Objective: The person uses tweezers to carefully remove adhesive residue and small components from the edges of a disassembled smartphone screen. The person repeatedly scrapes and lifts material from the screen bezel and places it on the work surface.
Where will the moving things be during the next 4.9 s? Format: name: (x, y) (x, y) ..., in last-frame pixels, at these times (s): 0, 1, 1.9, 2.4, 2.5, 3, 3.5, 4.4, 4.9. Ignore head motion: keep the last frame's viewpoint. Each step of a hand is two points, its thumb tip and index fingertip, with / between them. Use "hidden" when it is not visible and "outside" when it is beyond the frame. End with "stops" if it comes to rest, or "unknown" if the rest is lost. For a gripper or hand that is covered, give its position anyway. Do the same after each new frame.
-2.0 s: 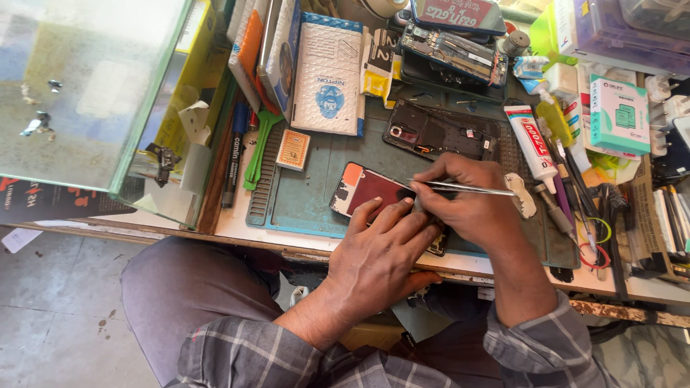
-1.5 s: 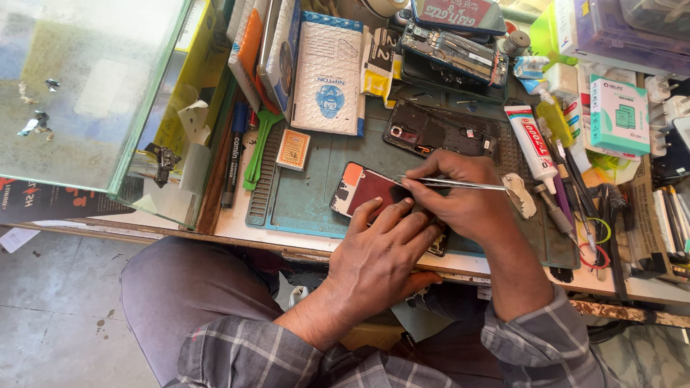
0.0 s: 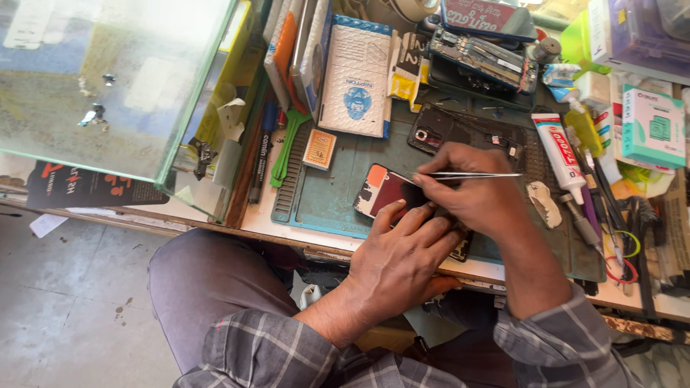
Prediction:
metal tweezers: (468, 176) (453, 152) (450, 155) (444, 149) (452, 152) (463, 160) (466, 161) (425, 186) (418, 178)
right hand: (419, 179)/(428, 172) (405, 172)/(414, 165) (405, 171)/(414, 166) (402, 168)/(413, 163) (404, 169)/(417, 165) (417, 176)/(428, 173) (414, 175)/(425, 170) (398, 174)/(411, 164) (393, 170)/(406, 157)

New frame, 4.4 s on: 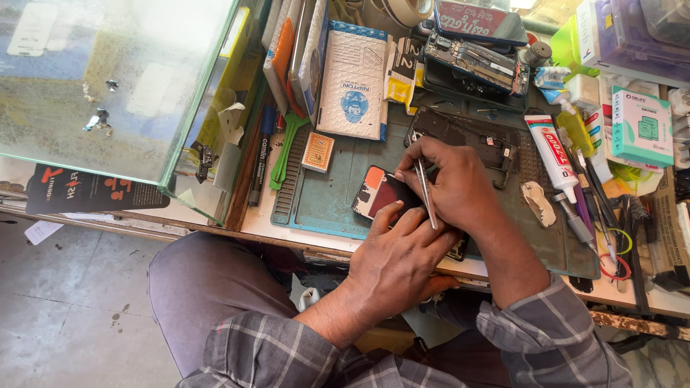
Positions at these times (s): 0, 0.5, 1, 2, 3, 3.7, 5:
metal tweezers: (425, 188) (418, 179) (416, 178) (412, 171) (483, 198) (448, 189) (426, 172)
right hand: (398, 175)/(410, 166) (393, 172)/(406, 159) (395, 174)/(404, 160) (388, 163)/(402, 152) (446, 197)/(461, 185) (413, 183)/(433, 171) (391, 166)/(405, 152)

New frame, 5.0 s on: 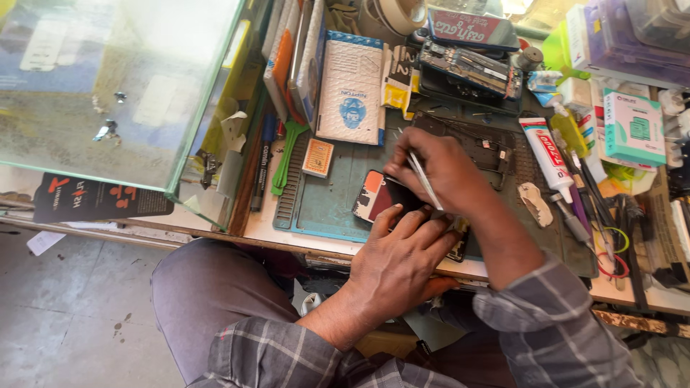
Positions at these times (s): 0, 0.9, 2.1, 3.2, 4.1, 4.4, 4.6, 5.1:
metal tweezers: (422, 175) (447, 186) (441, 182) (436, 174) (533, 217) (535, 221) (535, 222) (551, 252)
left hand: (453, 287)/(457, 233) (453, 286)/(456, 230) (454, 285)/(454, 232) (454, 286)/(454, 234) (456, 287)/(459, 227) (457, 287)/(461, 226) (458, 287)/(461, 227) (422, 254)/(447, 179)
right hand: (387, 169)/(401, 155) (412, 179)/(408, 166) (404, 180)/(402, 170) (393, 174)/(394, 166) (486, 216)/(488, 209) (486, 220)/(490, 214) (487, 220)/(490, 215) (516, 231)/(517, 221)

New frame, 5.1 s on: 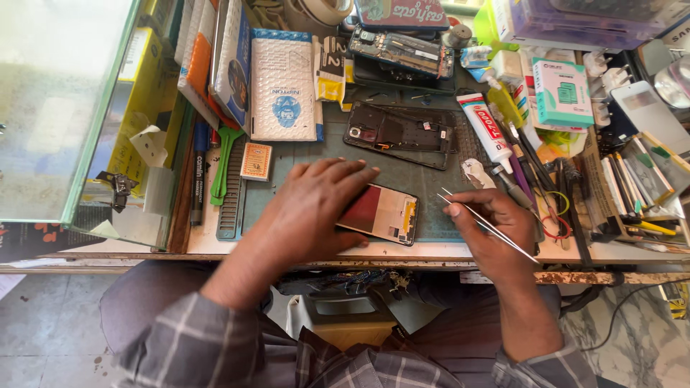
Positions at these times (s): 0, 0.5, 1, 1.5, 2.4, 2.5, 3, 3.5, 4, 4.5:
metal tweezers: (487, 225) (485, 228) (485, 220) (458, 229) (353, 210) (373, 213) (482, 230) (483, 222) (467, 225) (466, 244)
smartphone screen panel: (361, 207) (354, 191) (316, 194) (292, 170) (305, 144) (304, 146) (340, 191) (359, 219) (364, 225) (365, 226)
left hand: (363, 244)/(376, 168) (356, 226)/(370, 164) (338, 238)/(305, 166) (317, 207)/(279, 143) (326, 190)/(280, 122) (325, 190)/(279, 123) (360, 227)/(329, 168) (371, 249)/(358, 181) (374, 248)/(356, 182) (374, 247)/(349, 181)
right hand: (454, 208)/(455, 199) (450, 211)/(453, 202) (453, 226)/(471, 195) (440, 205)/(451, 188) (314, 229)/(347, 165) (283, 245)/(312, 191) (457, 209)/(447, 178) (458, 201)/(445, 183) (441, 209)/(434, 195) (428, 231)/(431, 219)

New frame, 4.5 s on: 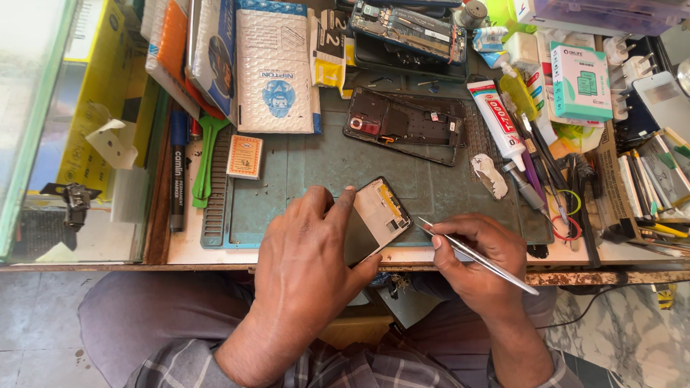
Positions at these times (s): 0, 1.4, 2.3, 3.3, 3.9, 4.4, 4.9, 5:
metal tweezers: (477, 257) (459, 255) (474, 249) (474, 245) (476, 241) (482, 227) (479, 230) (476, 234)
smartphone screen panel: (360, 226) (365, 235) (363, 236) (365, 234) (365, 234) (361, 227) (365, 207) (365, 205)
left hand: (374, 261)/(347, 182) (382, 276)/(345, 197) (381, 275)/(344, 202) (382, 278)/(347, 198) (381, 279)/(348, 195) (377, 268)/(346, 196) (374, 244)/(354, 174) (377, 240)/(355, 168)
right hand: (433, 239)/(437, 226) (422, 232)/(427, 220) (429, 231)/(434, 219) (428, 230)/(432, 220) (429, 230)/(433, 220) (438, 222)/(439, 211) (439, 215)/(442, 202) (437, 215)/(440, 204)

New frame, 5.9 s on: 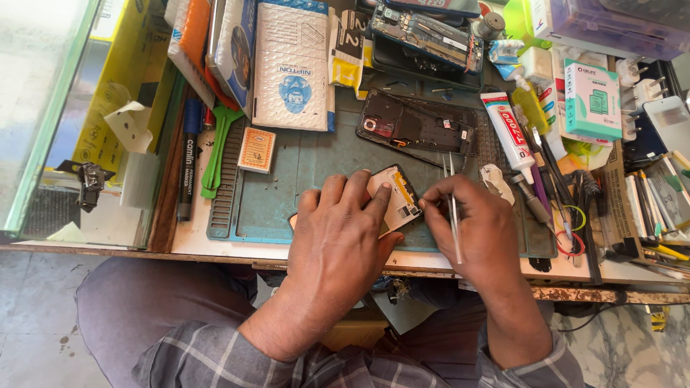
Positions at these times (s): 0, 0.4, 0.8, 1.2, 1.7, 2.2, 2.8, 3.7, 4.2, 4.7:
metal tweezers: (453, 209) (466, 196) (428, 184) (513, 210) (486, 237) (483, 242) (479, 245) (467, 247) (463, 247) (470, 245)
right hand: (426, 202)/(433, 195) (441, 192)/(450, 187) (394, 179)/(412, 170) (498, 199)/(478, 171) (453, 219)/(452, 202) (450, 222)/(450, 212) (443, 224)/(447, 216) (437, 222)/(441, 213) (432, 224)/(438, 210) (437, 222)/(442, 211)

